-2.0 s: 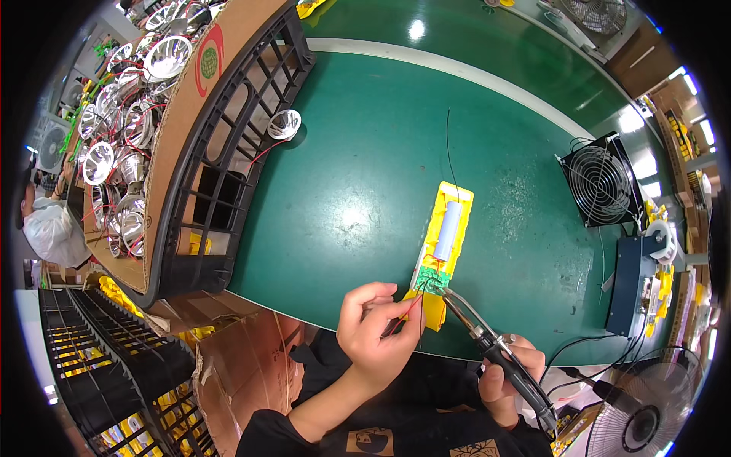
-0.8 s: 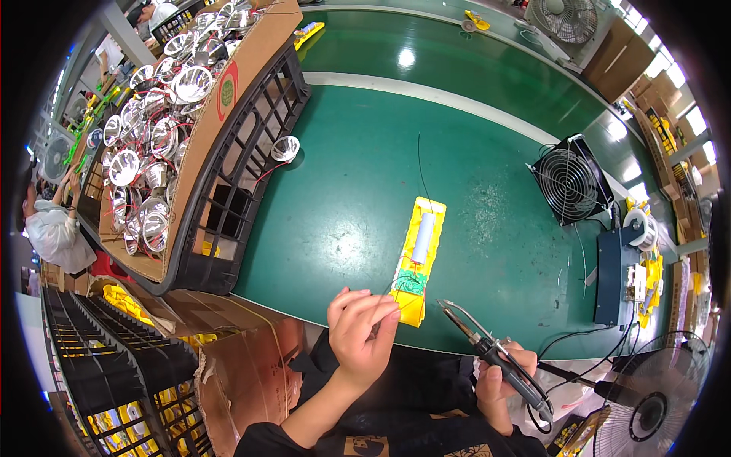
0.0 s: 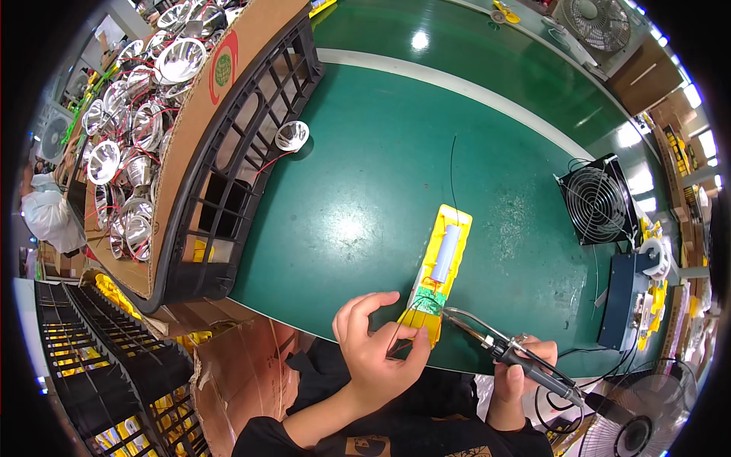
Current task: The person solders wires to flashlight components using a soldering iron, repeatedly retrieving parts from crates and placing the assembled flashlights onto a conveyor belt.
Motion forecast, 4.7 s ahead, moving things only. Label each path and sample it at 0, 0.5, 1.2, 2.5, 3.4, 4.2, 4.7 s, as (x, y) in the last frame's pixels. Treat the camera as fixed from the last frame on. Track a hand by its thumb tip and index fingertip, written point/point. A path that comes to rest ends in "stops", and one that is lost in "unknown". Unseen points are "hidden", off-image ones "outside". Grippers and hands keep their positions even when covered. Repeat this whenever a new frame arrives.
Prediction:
soldering iron: (516, 359) (509, 356) (512, 356) (514, 357) (525, 360) (529, 357) (521, 325)
yellow flashlight body: (439, 272) (439, 271) (438, 272) (438, 275) (438, 277) (444, 292) (409, 64)
left hand: (415, 329)/(411, 337) (416, 330)/(413, 336) (417, 330)/(414, 335) (417, 326)/(413, 330) (418, 327)/(413, 327) (428, 333)/(410, 315) (397, 99)/(379, 86)
right hand: (516, 368)/(523, 349) (505, 365)/(513, 348) (509, 367)/(518, 347) (504, 358)/(515, 344) (521, 367)/(533, 346) (534, 362)/(537, 346) (534, 347)/(535, 336)

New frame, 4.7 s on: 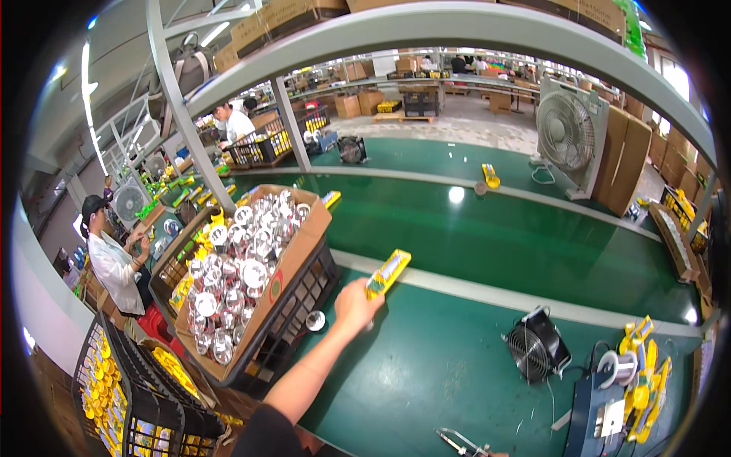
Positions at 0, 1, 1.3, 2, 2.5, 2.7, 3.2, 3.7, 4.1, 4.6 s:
soldering iron: (466, 448) hidden hidden hidden hidden (476, 416) (517, 445) (504, 439) (499, 438) outside
yellow flashlight body: (387, 274) (359, 220) stops
yellow flashlight body: hidden hidden hidden (121, 338) (105, 290) (155, 259) (385, 397) stops
silver reflector with wires: (368, 324) (337, 246) stops
silver reflector with wires: (315, 321) (315, 321) (315, 321) (315, 321) (315, 321) (315, 321) (315, 321) (315, 321) (315, 321) (307, 420)
left hand: (382, 298)/(373, 287) (107, 393)/(112, 391) (107, 343)/(110, 356) (112, 335)/(116, 336) (97, 324)/(98, 315) (139, 291)/(144, 281) (410, 364)/(415, 360) (313, 352)/(310, 351) (305, 346)/(300, 343) (300, 394)/(300, 394)
right hand: outside/(482, 456) (485, 419)/(490, 410) (482, 425)/(486, 418) (488, 437)/(485, 438) (491, 435)/(491, 433) (497, 440)/(497, 436) outside (513, 450)/(515, 447) (506, 445)/(511, 442) outside

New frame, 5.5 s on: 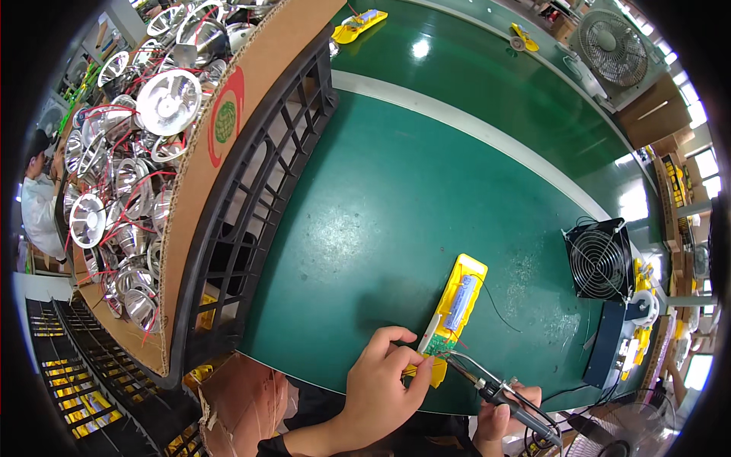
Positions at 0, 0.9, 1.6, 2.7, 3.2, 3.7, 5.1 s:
soldering iron: (503, 399) (500, 395) (501, 396) (515, 401) (520, 408) (515, 406) (509, 398)
left hand: (427, 361)/(417, 364) (426, 359)/(417, 363) (426, 359)/(416, 362) (423, 362)/(414, 363) (421, 373)/(428, 361) (426, 381)/(430, 367) (429, 370)/(425, 368)
right hand: (504, 405)/(514, 392) (502, 401)/(512, 388) (502, 406)/(510, 390) (521, 411)/(526, 395) (523, 417)/(530, 399) (518, 418)/(526, 399) (508, 404)/(522, 388)

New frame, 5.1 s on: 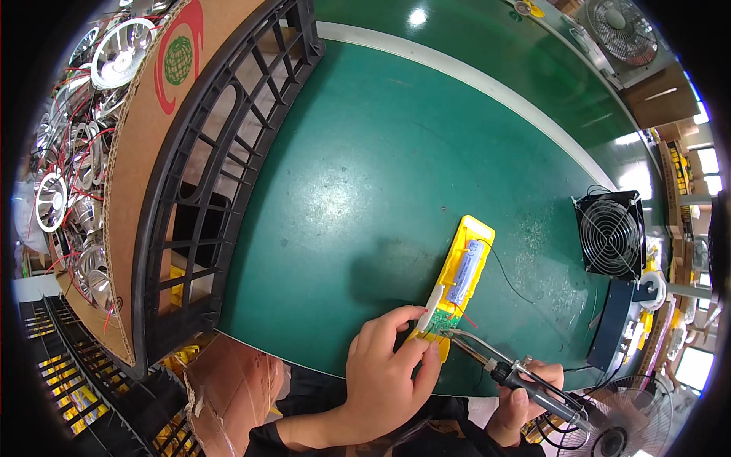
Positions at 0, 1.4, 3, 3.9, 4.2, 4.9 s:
soldering iron: (516, 382) (530, 391) hidden hidden hidden hidden
yellow flashlight body: (456, 287) (460, 298) outside stops
yellow flashlight body: hidden hidden hidden (65, 383) hidden (482, 300)
right hand: (516, 389)/(531, 371) (533, 399)/(539, 379) (545, 306)/(546, 297) (545, 318)/(547, 312) (546, 322)/(548, 317) (574, 333)/(570, 322)

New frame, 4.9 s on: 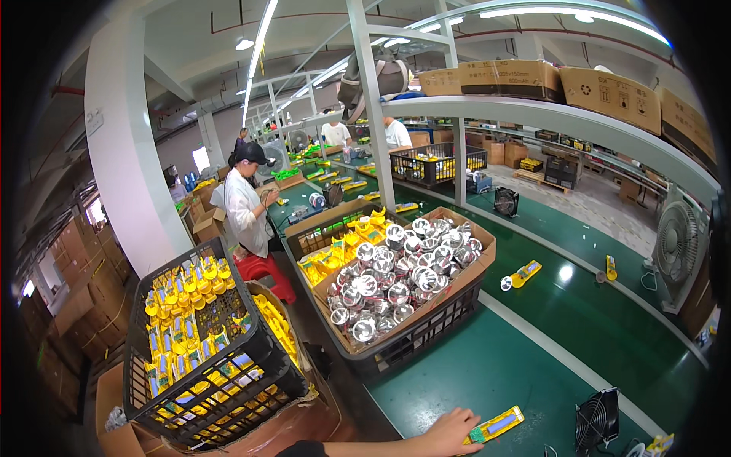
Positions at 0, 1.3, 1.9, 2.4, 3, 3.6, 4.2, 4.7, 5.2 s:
bunch of silver reflectors: hidden (389, 260) (437, 332) (457, 355) (447, 359) stops
silver reflector with wires: hidden hidden hidden hidden (471, 375) (465, 384) (419, 424) hidden hidden
left hand: (480, 441)/(483, 418) (393, 272)/(390, 249) (442, 342)/(443, 315) (460, 364)/(455, 344) (459, 381)/(460, 375) (459, 381)/(460, 377) (433, 411)/(440, 411) (460, 441)/(460, 439) (463, 444)/(463, 442)

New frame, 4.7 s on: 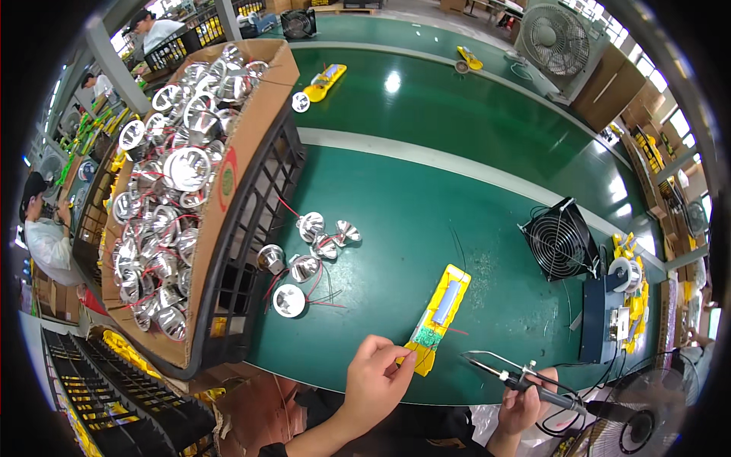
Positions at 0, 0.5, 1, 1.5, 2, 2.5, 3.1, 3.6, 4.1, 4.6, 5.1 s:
soldering iron: (528, 387) (503, 365) (501, 365) (502, 366) (505, 365) (522, 372) (522, 377) (524, 380) stops
left hand: (412, 357)/(410, 354) (419, 356)/(416, 354) (420, 354)/(416, 353) (419, 354)/(416, 353) (419, 353)/(416, 352) (415, 363)/(416, 349) (418, 371)/(425, 362) (395, 387)/(393, 377) (388, 376)/(396, 367) (389, 377)/(384, 374) (403, 368)/(403, 365)
right hand: (535, 387)/(535, 378) (503, 364)/(508, 357) (501, 362)/(505, 357) (502, 363)/(506, 357) (506, 365)/(511, 356) (526, 373)/(529, 366) (526, 377)/(528, 369) (527, 380)/(530, 372) (526, 380)/(530, 372) (529, 385)/(529, 373) (524, 386)/(531, 376)

